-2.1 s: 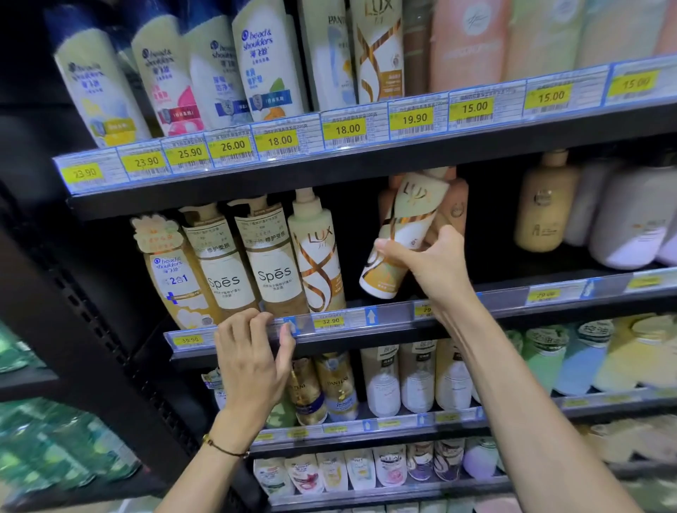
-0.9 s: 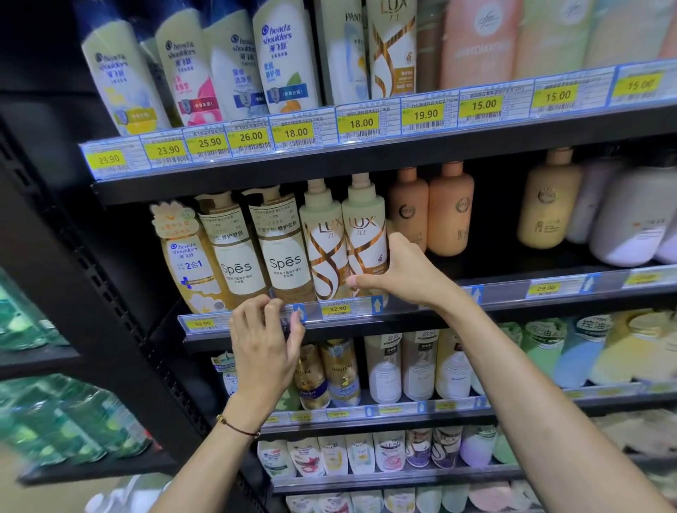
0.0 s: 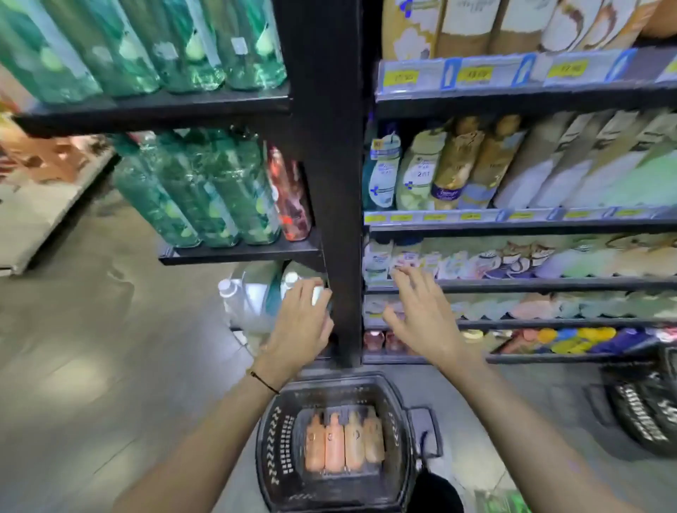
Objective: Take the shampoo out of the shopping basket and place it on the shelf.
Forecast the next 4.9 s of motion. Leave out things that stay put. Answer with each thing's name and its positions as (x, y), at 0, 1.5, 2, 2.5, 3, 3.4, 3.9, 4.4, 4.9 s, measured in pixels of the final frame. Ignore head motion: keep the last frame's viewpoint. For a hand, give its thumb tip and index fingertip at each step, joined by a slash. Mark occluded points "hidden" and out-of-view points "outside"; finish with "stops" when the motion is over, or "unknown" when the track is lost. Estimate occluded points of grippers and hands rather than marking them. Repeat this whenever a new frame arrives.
peach pump bottle: (315, 444) (312, 442) (293, 442) (290, 445) (276, 414) (258, 335) (296, 149) (663, 15) outside
peach pump bottle: (334, 444) (334, 444) (333, 439) (327, 439) (336, 423) (340, 347) (470, 182) outside outside
left hand: (323, 317)/(322, 300) (320, 450)/(314, 454) (305, 451)/(289, 441) (301, 458)/(287, 444) (285, 431)/(275, 412) (270, 371)/(252, 338) (325, 217)/(288, 148) outside/(642, 2) outside
right hand: (386, 304)/(394, 281) (348, 465)/(347, 452) (327, 457)/(339, 441) (323, 455)/(339, 433) (323, 431)/(340, 410) (316, 363)/(337, 326) (459, 207)/(485, 134) outside outside

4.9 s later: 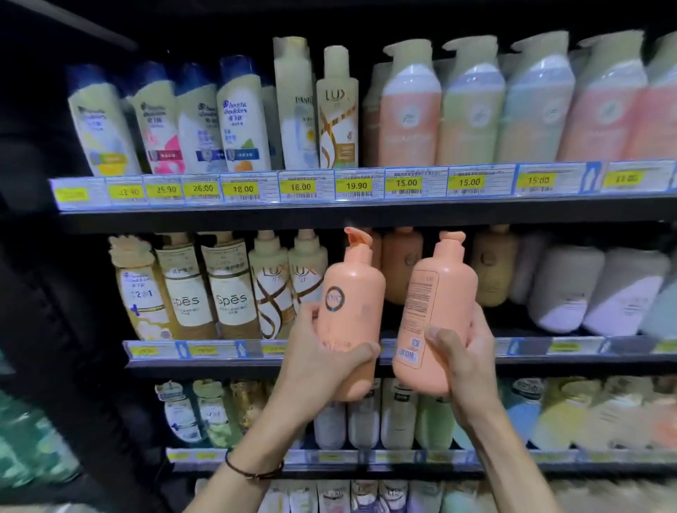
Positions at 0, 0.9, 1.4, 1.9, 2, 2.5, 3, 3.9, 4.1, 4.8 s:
peach pump bottle: (351, 317) (368, 278) (362, 283) (347, 287) (346, 288) (358, 297) stops
peach pump bottle: (436, 317) (454, 288) (429, 281) (422, 287) (421, 288) (408, 291) (420, 287) stops
left hand: (382, 353)/(337, 309) (407, 298)/(364, 294) (396, 310)/(352, 299) (381, 316)/(328, 293) (380, 317)/(327, 293) (356, 333)/(319, 317) (333, 354)/(317, 344) outside outside outside
right hand: (429, 331)/(440, 299) (464, 287)/(472, 284) (425, 276)/(460, 281) (412, 293)/(434, 296) (411, 296)/(434, 298) (392, 316)/(414, 291) (396, 324)/(434, 269) outside outside outside

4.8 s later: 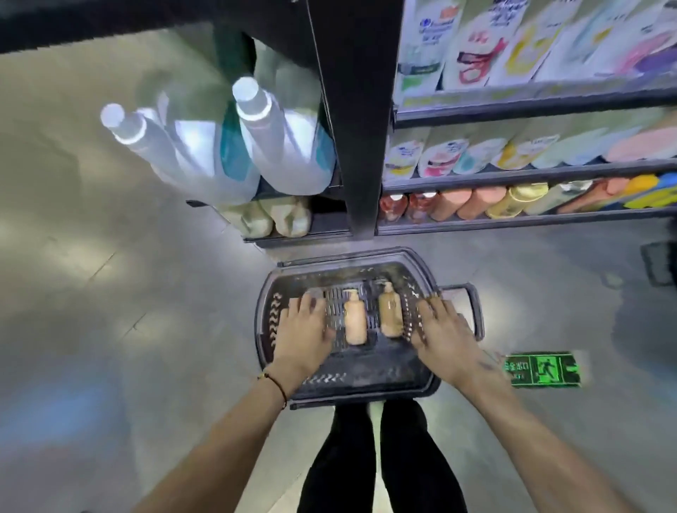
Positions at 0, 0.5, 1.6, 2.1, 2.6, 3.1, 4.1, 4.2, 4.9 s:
beige pump bottle: (355, 318) (355, 316) (328, 327) (323, 333) (269, 325) hidden hidden hidden hidden
beige pump bottle: (390, 311) (390, 311) (387, 308) (382, 315) (385, 271) hidden hidden hidden hidden
left hand: (327, 331)/(319, 305) (367, 327)/(339, 322) (337, 334)/(331, 327) (339, 339)/(328, 330) (294, 356)/(285, 313) unknown
right hand: (419, 337)/(421, 312) (396, 334)/(397, 326) (371, 322)/(402, 312) (370, 331)/(395, 323) (352, 319)/(409, 292) unknown

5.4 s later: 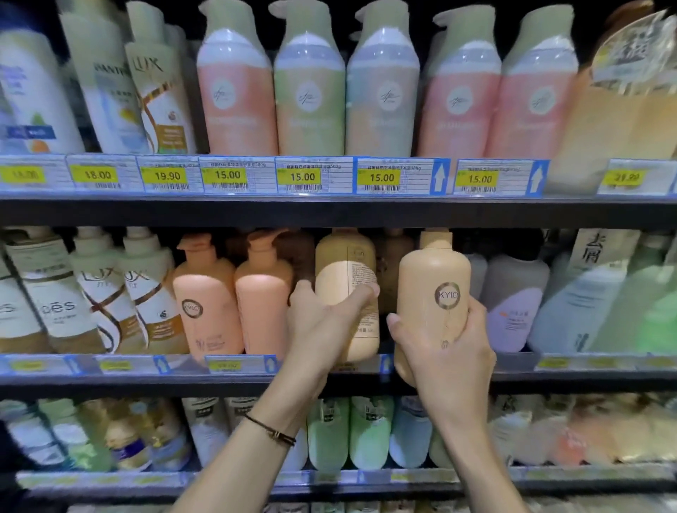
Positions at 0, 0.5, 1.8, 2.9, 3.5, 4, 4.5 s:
beige pump bottle: (347, 296) (347, 285) (331, 286) (324, 301) stops
beige pump bottle: (433, 301) (424, 289) (386, 291) (390, 299) (384, 298) stops
left hand: (380, 286)/(336, 286) (381, 299)/(330, 304) (339, 304)/(310, 279) (330, 313)/(316, 275) (331, 312)/(315, 274) (203, 343)/(188, 312) (176, 344)/(166, 309)
right hand: (392, 317)/(448, 291) (388, 301)/(441, 279) (361, 300)/(402, 311) (372, 338)/(408, 324) (367, 338)/(405, 327) (365, 348)/(404, 308) (233, 291)/(271, 265)

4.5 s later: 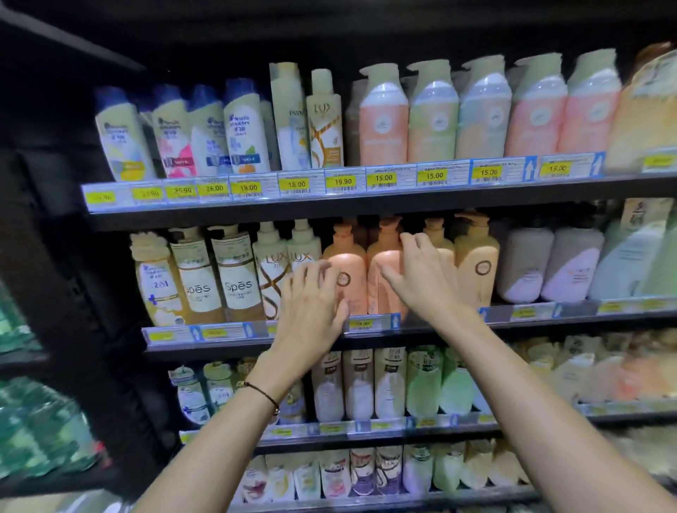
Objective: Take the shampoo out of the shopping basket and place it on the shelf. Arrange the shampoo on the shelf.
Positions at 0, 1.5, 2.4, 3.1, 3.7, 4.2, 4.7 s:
peach pump bottle: (385, 273) (387, 274) (388, 273) (390, 271) (347, 270) stops
left hand: (343, 301)/(333, 277) (313, 283)/(309, 256) (314, 297)/(310, 251) (314, 296)/(309, 251) (255, 292)/(250, 261) (197, 253)/(194, 221) (247, 95)/(244, 75)
right hand: (382, 260)/(402, 242) (382, 246)/(406, 233) (385, 256)/(403, 242) (385, 258)/(399, 252) (357, 279)/(372, 245) (278, 230)/(292, 202) (318, 116)/(325, 95)

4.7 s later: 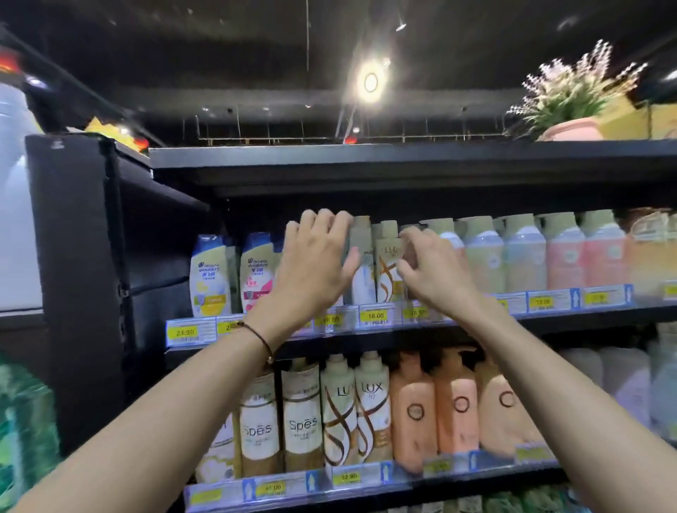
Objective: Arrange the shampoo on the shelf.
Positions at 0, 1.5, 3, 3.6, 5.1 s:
left hand: (353, 247)/(343, 230) (366, 219)/(372, 213) (326, 232)/(324, 221) (296, 239)/(288, 233) (215, 258)/(213, 232)
right hand: (402, 260)/(403, 243) (395, 248)/(404, 247) (371, 300)/(375, 286) (369, 328)/(371, 310) (248, 249)/(248, 231)

